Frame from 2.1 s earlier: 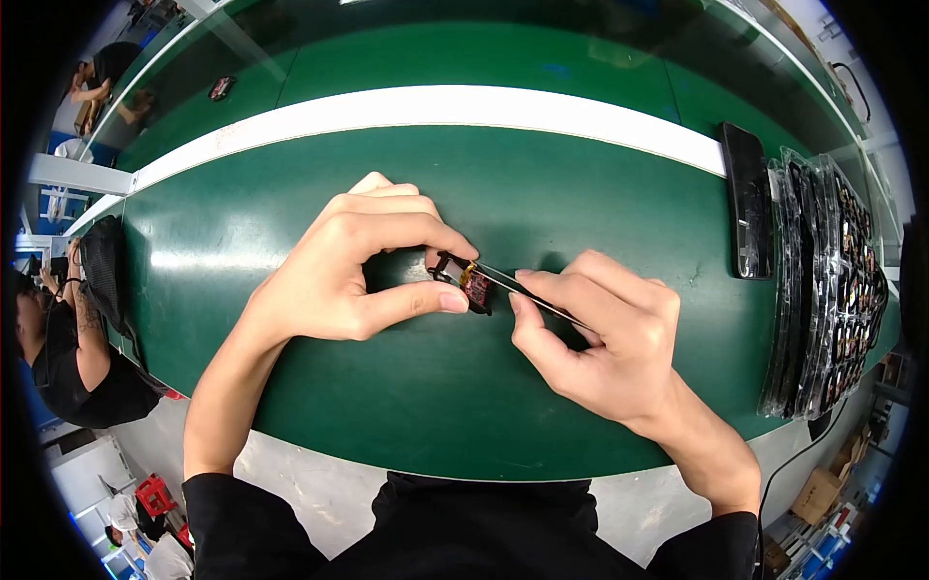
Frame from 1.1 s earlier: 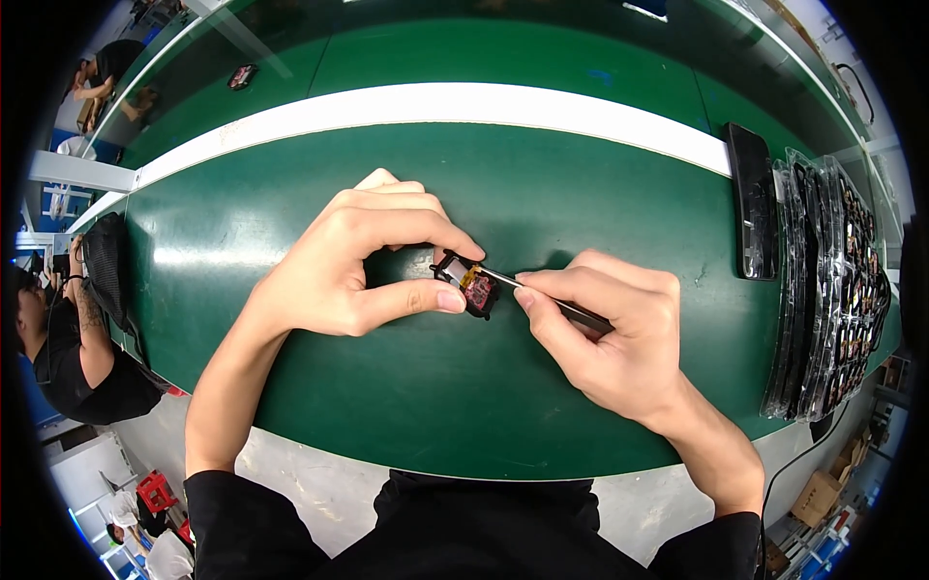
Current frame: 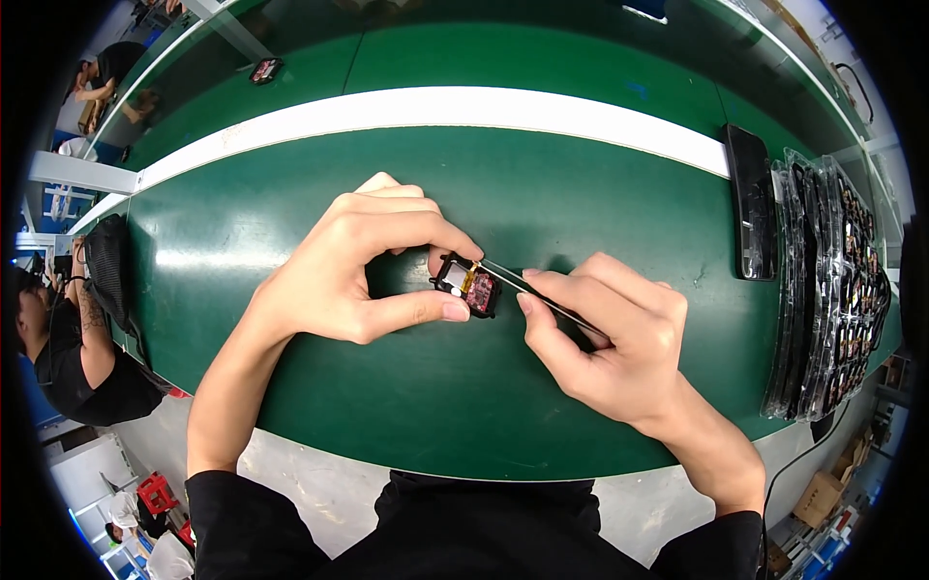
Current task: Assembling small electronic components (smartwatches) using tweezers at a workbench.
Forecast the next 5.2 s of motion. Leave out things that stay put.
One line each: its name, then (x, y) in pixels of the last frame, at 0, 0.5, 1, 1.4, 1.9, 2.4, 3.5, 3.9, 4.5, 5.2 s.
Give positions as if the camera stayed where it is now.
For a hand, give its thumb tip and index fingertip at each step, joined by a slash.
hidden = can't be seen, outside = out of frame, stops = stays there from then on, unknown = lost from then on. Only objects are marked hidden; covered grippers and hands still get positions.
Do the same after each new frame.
metal tweezers: (541, 297) (521, 295) (542, 303) (537, 309) (530, 318) (563, 285) (537, 276) (646, 206) (606, 247) (580, 272)
open black smartwatch case: (467, 284) (467, 286) (463, 286) (463, 293) (464, 300) (470, 291) (504, 288) (621, 201) (646, 185) (646, 185)
open black smartwatch case: (266, 70) (266, 70) (266, 70) (266, 70) (266, 70) (266, 70) (266, 70) (266, 70) (453, 260) (435, 236)
left hand: (454, 323)/(470, 254) (454, 322)/(464, 261) (446, 323)/(461, 260) (443, 326)/(458, 270) (447, 339)/(454, 283) (452, 327)/(472, 263) (439, 267)/(489, 190) (405, 62)/(365, 23) (470, 257)/(502, 225) (453, 275)/(469, 206)
right hand: (540, 298)/(539, 280) (529, 302)/(530, 287) (531, 301)/(527, 289) (528, 311)/(526, 298) (526, 321)/(523, 311) (546, 282)/(547, 259) (505, 320)/(531, 266) (614, 223)/(641, 199) (578, 247)/(587, 237) (562, 275)/(558, 252)

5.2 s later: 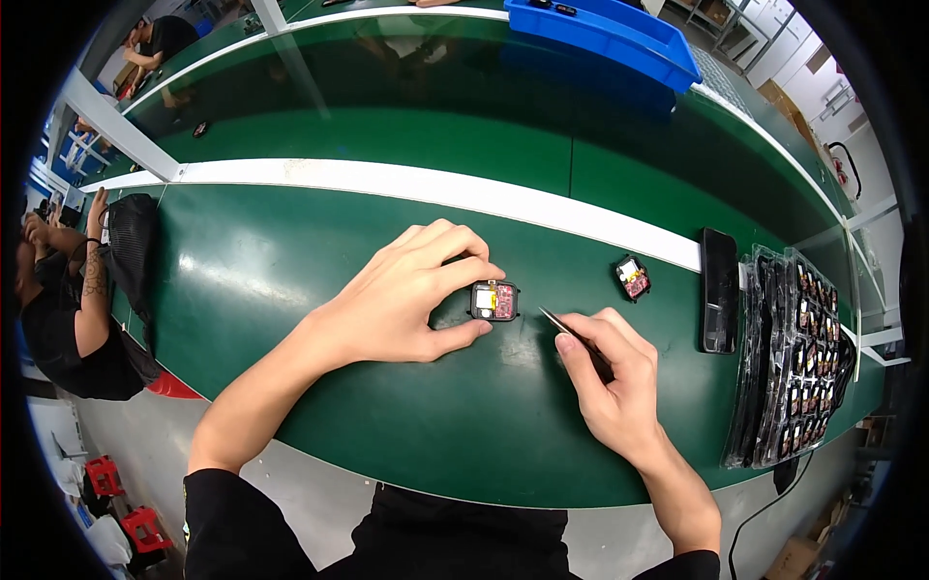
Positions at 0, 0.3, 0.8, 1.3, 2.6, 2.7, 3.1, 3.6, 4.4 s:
metal tweezers: (575, 339) (569, 343) (567, 349) (568, 358) (551, 351) (549, 350) (540, 344) (553, 356) (549, 364)
open black smartwatch case: (493, 300) (503, 302) (501, 298) (515, 327) (517, 333) (516, 332) (511, 334) (503, 340) (498, 346)
left hand: (474, 332)/(496, 280) (472, 330)/(489, 274) (467, 329)/(495, 263) (479, 355)/(505, 300) (488, 363)/(503, 313) (488, 362)/(503, 315) (483, 365)/(503, 316) (469, 373)/(496, 323) (472, 372)/(493, 335)
right hand: (561, 340)/(560, 323) (554, 347)/(553, 321) (551, 349)/(551, 328) (553, 354)/(553, 339) (546, 353)/(546, 337) (544, 354)/(544, 336) (542, 351)/(541, 336) (543, 357)/(538, 341) (537, 363)/(533, 352)

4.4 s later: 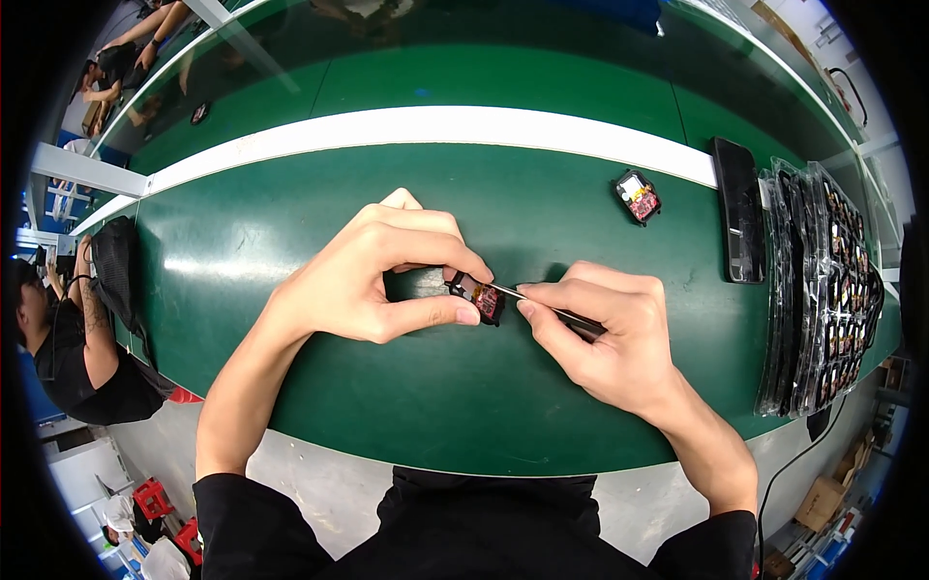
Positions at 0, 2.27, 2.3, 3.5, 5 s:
metal tweezers: (549, 309) hidden hidden (583, 253) (556, 282)
open black smartwatch case: (475, 296) (580, 223) (583, 220) (605, 208) (605, 208)
open black smartwatch case: (200, 113) hidden hidden (388, 294) (453, 266)
left hand: (460, 328)/(478, 282) (275, 89)/(244, 79) (269, 89)/(237, 82) (477, 286)/(499, 203) (481, 306)/(489, 245)
right hand: (534, 309)/(528, 296) (569, 236)/(590, 198) (572, 232)/(592, 196) (568, 257)/(563, 230) (544, 282)/(541, 258)

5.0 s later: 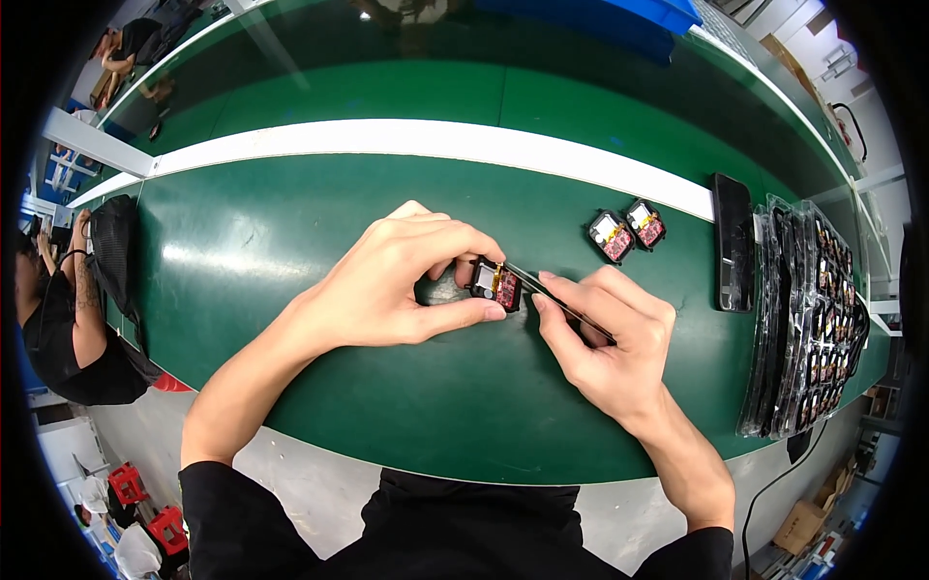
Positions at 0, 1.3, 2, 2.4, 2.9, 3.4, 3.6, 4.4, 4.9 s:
metal tweezers: (559, 302) (554, 306) (547, 317) (543, 317) (543, 318) (536, 313) (536, 318) (580, 300) (549, 298)
open black smartwatch case: (495, 286) (482, 291) (485, 305) (481, 304) (481, 305) (477, 298) (477, 301) (496, 288) (508, 298)
left hand: (485, 319)/(498, 262) (461, 327)/(487, 270) (469, 330)/(482, 291) (465, 332)/(478, 292) (465, 333)/(480, 292) (461, 329)/(475, 285) (477, 329)/(481, 291) (489, 316)/(512, 262) (492, 320)/(532, 247)
right hand: (547, 301)/(547, 278) (535, 306)/(533, 288) (531, 314)/(528, 300) (528, 318)/(522, 300) (531, 317)/(524, 302) (523, 313)/(520, 295) (526, 317)/(521, 303) (549, 296)/(558, 274) (518, 328)/(529, 279)

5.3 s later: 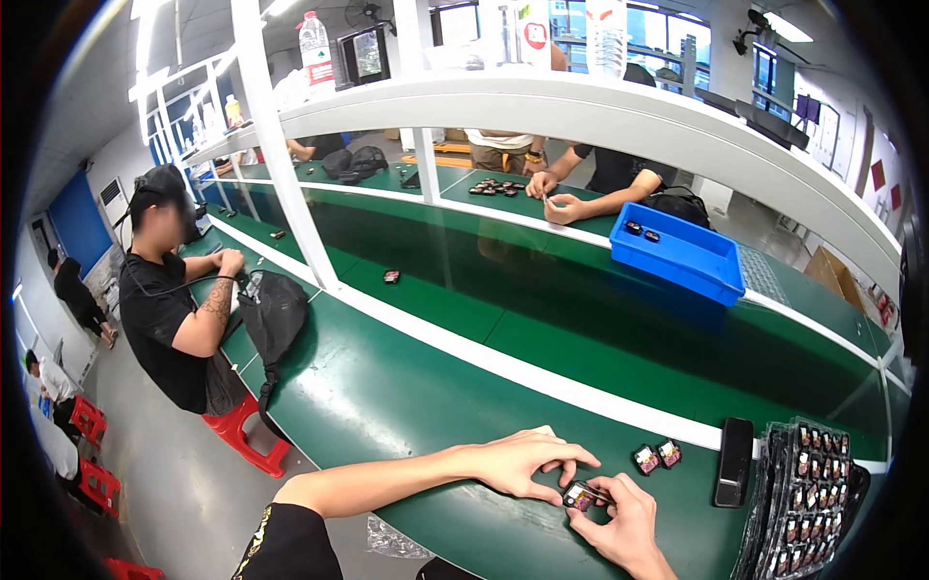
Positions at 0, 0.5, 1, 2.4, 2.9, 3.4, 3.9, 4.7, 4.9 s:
metal tweezers: (595, 494) (616, 485) (599, 496) (594, 497) (611, 495) (615, 492) (597, 499) stops
open black smartwatch case: (578, 497) (601, 482) (622, 467) (632, 468) stops
open black smartwatch case: (392, 275) (392, 275) (392, 275) (490, 334) (574, 448) (569, 451) (575, 469) stops
left hand: (555, 504)/(598, 464) (556, 492)/(587, 462) (561, 489)/(580, 467) (488, 341)/(492, 318) (551, 471)/(587, 426) (548, 470)/(566, 437) (555, 494)/(574, 464) (552, 492)/(581, 470) (551, 492)/(581, 467)
right hand: (571, 512)/(591, 484) (588, 499)/(612, 477) (593, 489)/(604, 469) (578, 492)/(584, 478) (591, 489)/(596, 472) (593, 493)/(602, 478) (585, 496)/(591, 487) stops

